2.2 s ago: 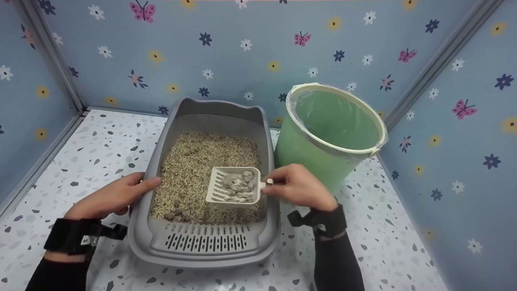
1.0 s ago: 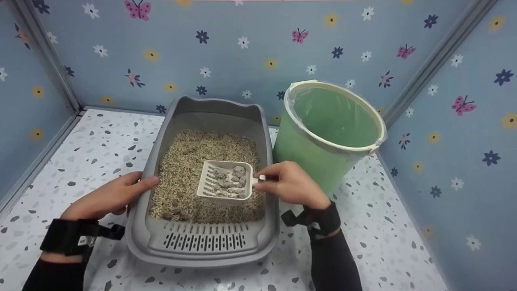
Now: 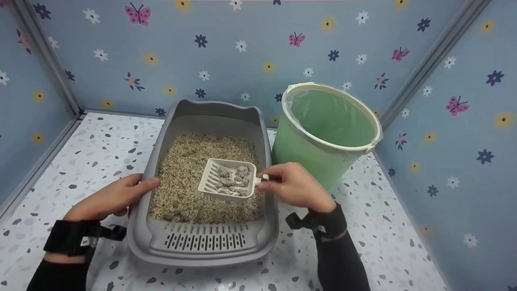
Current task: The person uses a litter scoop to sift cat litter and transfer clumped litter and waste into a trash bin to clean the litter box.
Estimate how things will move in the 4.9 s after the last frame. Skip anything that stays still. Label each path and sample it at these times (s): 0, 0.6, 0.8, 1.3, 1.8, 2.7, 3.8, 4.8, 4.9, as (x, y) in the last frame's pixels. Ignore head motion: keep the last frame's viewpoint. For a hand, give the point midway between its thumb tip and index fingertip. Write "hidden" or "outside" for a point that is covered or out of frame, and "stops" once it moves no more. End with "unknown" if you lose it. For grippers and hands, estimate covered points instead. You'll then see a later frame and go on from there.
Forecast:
white slotted litter scoop: (230, 179) (256, 138) (269, 127) (297, 112) (318, 108) (326, 108) (330, 111) (327, 93) (323, 90)
right hand: (252, 183) (283, 150) (297, 139) (318, 125) (333, 122) (341, 118) (357, 114) (347, 111) (340, 110)

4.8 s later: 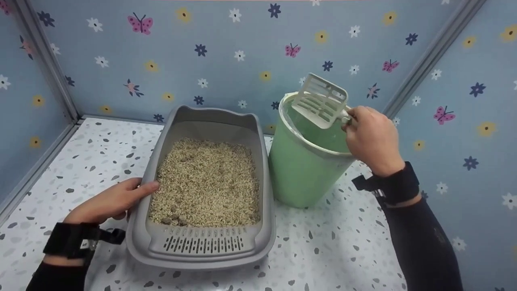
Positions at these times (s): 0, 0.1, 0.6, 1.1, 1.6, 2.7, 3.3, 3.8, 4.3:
white slotted litter scoop: (322, 102) (318, 99) (253, 133) (219, 163) (209, 177) (215, 180) stops
right hand: (340, 118) (334, 118) (275, 147) (236, 174) (226, 182) (235, 163) (266, 172) (265, 180) unknown

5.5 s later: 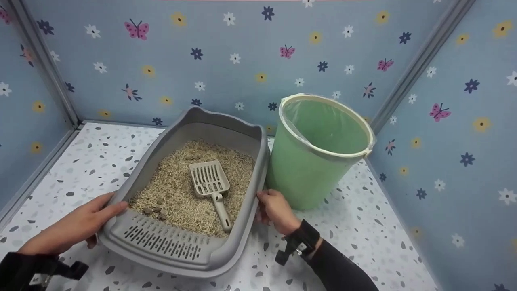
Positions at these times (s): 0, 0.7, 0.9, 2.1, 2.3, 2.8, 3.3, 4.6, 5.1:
left hand: (121, 197) (115, 200) (112, 199) (86, 201) (83, 200) (99, 217) (99, 205) (98, 210) (95, 207)
right hand: (251, 190) (253, 185) (252, 186) (260, 176) (260, 177) (265, 168) (268, 178) (269, 171) (268, 171)

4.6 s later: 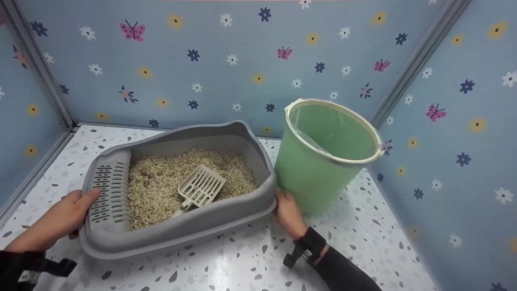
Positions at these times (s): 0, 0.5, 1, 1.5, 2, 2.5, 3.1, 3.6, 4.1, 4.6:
left hand: (93, 191) (91, 188) (91, 178) (91, 184) (87, 176) (89, 193) (85, 205) (88, 201) (89, 194) (113, 201)
right hand: (269, 188) (267, 188) (268, 196) (266, 187) (266, 193) (264, 186) (260, 174) (266, 184) (264, 184) (266, 178)

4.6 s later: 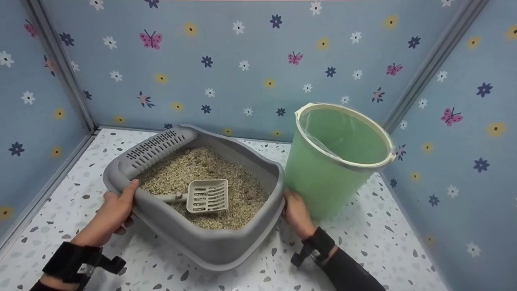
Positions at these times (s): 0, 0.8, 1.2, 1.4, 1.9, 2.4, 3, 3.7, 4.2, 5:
gray litter box: (198, 193) (199, 194) (200, 195) (201, 195) (206, 195) (206, 195) (209, 195) stops
left hand: (129, 190) (136, 186) (137, 181) (141, 186) (146, 172) (150, 179) (144, 176) (151, 172) unknown
right hand: (277, 191) (277, 190) (274, 195) (271, 189) (272, 204) (264, 190) (266, 193) (270, 198) (272, 202) (220, 172)

